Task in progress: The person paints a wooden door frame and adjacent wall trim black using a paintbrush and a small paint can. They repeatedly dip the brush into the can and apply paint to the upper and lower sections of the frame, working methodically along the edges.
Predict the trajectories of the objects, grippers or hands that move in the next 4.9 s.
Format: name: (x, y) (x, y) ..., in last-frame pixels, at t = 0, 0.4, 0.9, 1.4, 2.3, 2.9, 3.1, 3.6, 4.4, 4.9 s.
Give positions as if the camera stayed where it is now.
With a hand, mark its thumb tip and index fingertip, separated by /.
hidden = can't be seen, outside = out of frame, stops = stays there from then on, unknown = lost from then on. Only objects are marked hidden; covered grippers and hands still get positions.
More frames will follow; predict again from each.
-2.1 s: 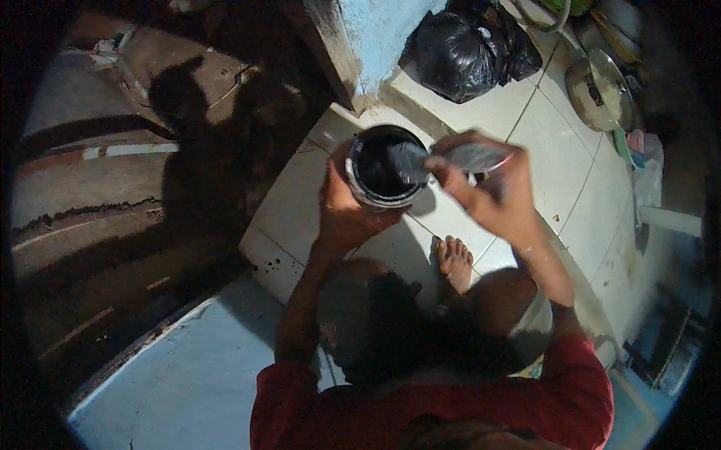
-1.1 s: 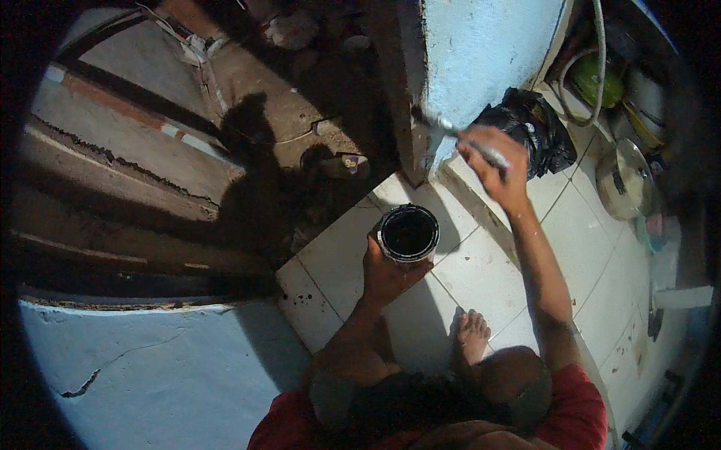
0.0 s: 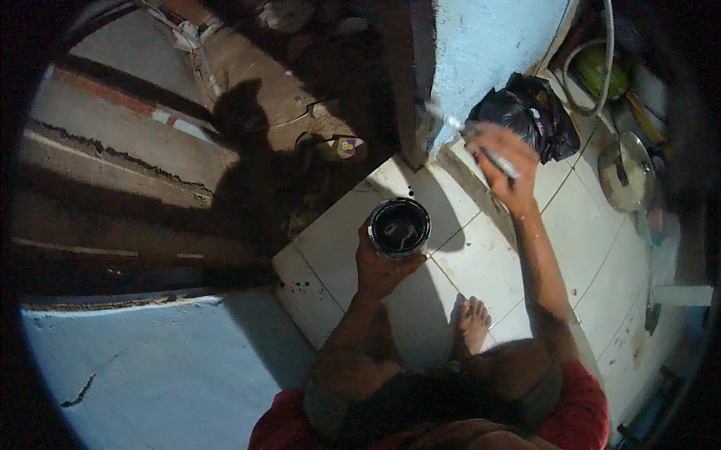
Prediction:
small can of black paint: (399, 228) (403, 228) (403, 229) (402, 232) (399, 236) (389, 239) stops
paintbrush: (469, 137) (475, 80) (441, 169) (444, 162) (460, 167) (446, 183) (434, 175) (432, 170) (430, 184) (432, 175)
left hand: (422, 258)/(384, 220) (427, 258)/(388, 217) (426, 258)/(386, 217) (425, 260)/(386, 220) (423, 263)/(384, 223) (412, 265)/(376, 228) stops
right hand: (474, 152)/(470, 137) (490, 108)/(479, 92) (458, 185)/(442, 169) (462, 181)/(446, 164) (463, 172)/(464, 168) (445, 187)/(447, 186) (432, 182)/(431, 177) stops

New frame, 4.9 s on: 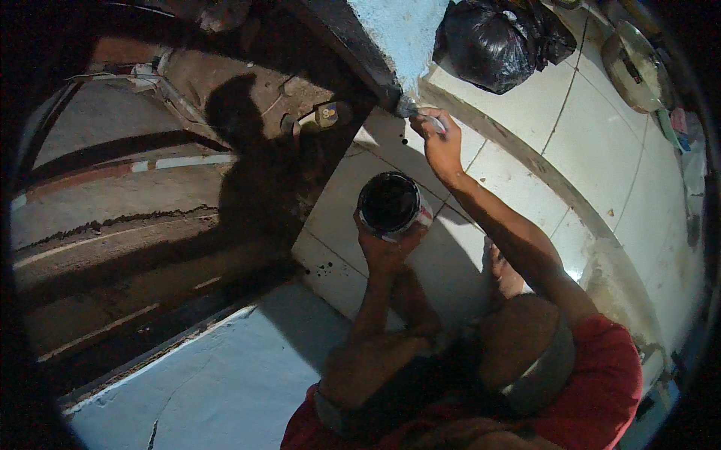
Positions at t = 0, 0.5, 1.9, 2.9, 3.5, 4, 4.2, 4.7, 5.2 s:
small can of black paint: (391, 205) (387, 206) (384, 209) (388, 201) (370, 186) (317, 192) (294, 187) (285, 143) (333, 146)
paintbrush: (419, 116) (418, 121) (403, 113) (370, 39) (487, 158) (507, 162) (506, 129) (546, 18) hidden
left hand: (423, 227)/(373, 195) (420, 228)/(372, 197) (413, 228)/(370, 199) (419, 215)/(378, 188) (400, 200)/(361, 177) (348, 197)/(296, 187) (327, 193)/(275, 184) (346, 178)/(274, 136) (407, 206)/(289, 125)
right hand: (425, 126)/(421, 118) (423, 130)/(420, 124) (409, 143)/(402, 130) (389, 73)/(383, 46) (493, 164)/(495, 155) (527, 164)/(515, 156) (527, 129)/(521, 123) (573, 11)/(566, 8) unknown

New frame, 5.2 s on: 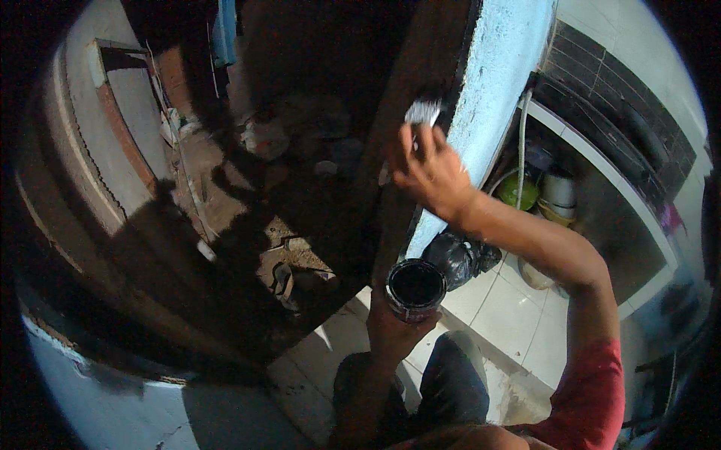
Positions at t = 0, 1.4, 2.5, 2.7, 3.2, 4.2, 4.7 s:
paintbrush: (417, 126) outside (440, 72) (438, 91) (425, 94) (444, 130) (444, 197)
left hand: (437, 315)/(396, 275) (433, 319)/(398, 279) (429, 323)/(393, 281) (431, 324)/(396, 279) (426, 318)/(387, 283) (429, 312)/(384, 279) (424, 308)/(376, 276)
right hand: (403, 181)/(392, 155) (438, 13)/outside outside (415, 117)/(414, 108) (434, 135)/(428, 113) (440, 161)/(438, 149) (445, 199)/(440, 186)

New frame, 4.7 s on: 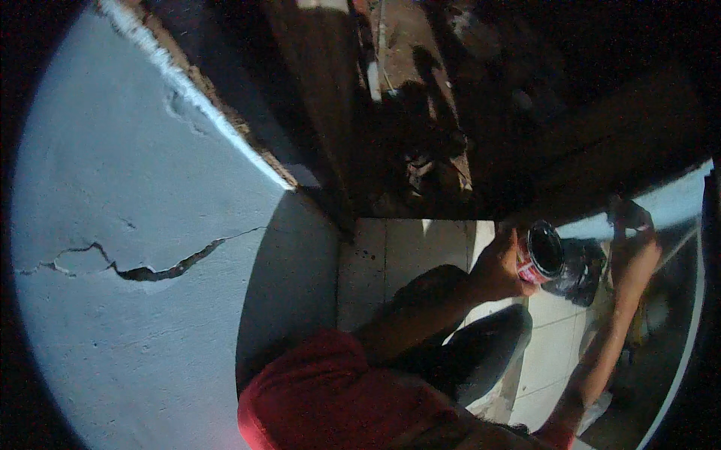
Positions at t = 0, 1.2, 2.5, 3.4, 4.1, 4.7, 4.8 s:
small can of black paint: (540, 252) (538, 277) (536, 279) (531, 275) (532, 263) (526, 253) (525, 252)
paintbrush: (622, 220) (558, 277) (592, 290) (583, 288) (639, 204) (644, 210) (636, 210)
left hand: (532, 288)/(524, 226) (528, 313)/(544, 250) (523, 312)/(537, 247) (517, 305)/(526, 241) (525, 296)/(519, 235) (524, 289)/(512, 228) (521, 287)/(508, 225)
right hand: (621, 223)/(626, 209) (551, 287)/(563, 280) (591, 285)/(592, 285) (591, 288)/(594, 282) (634, 207)/(643, 202) (635, 205)/(642, 206) (622, 206)/(631, 208)

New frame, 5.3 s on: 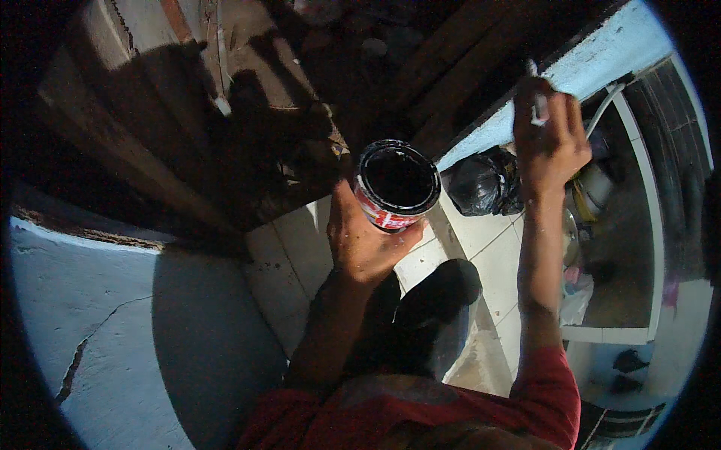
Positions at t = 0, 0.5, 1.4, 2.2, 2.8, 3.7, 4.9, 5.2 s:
small can of black paint: (397, 183) (347, 219) (340, 234) (339, 235) (336, 235) (327, 236) (310, 241) hidden
paintbrush: (536, 90) (456, 145) (469, 131) (449, 150) (439, 157) (397, 186) stops
left hand: (418, 225)/(363, 174) (375, 243)/(316, 207) (365, 255)/(312, 221) (364, 255)/(313, 221) (360, 257)/(311, 222) (353, 260)/(308, 217) (330, 262)/(296, 223) unknown
right hand: (520, 104)/(526, 93) (447, 154)/(456, 144) (456, 152)/(459, 134) (437, 176)/(440, 169) (429, 180)/(426, 163) (388, 200)/(390, 192) (381, 202)/(385, 192) (379, 203)/(384, 190)

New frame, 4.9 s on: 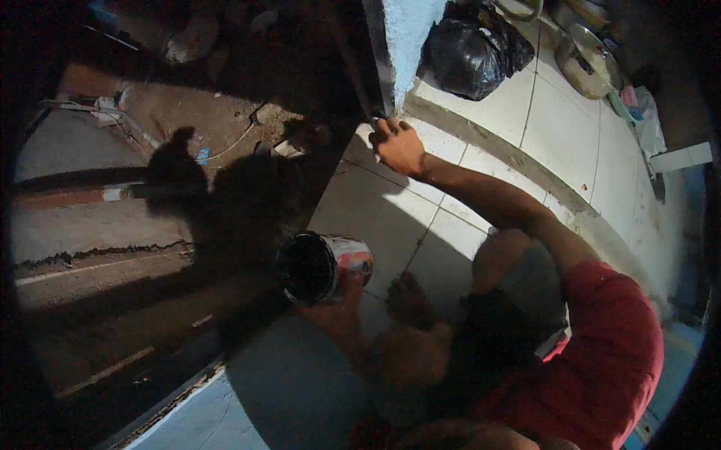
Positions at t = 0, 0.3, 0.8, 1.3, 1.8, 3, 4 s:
small can of black paint: (321, 268) hidden hidden hidden (422, 169) (469, 182) (477, 182)
paintbrush: (376, 128) (375, 131) (382, 150) (487, 195) (518, 173) (492, 171) (499, 176)
right hand: (378, 155)/(373, 144) (376, 158)/(371, 142) (387, 176)/(385, 158) (479, 198)/(480, 191) (513, 184)/(512, 171) (497, 181)/(492, 164) (503, 186)/(497, 170)

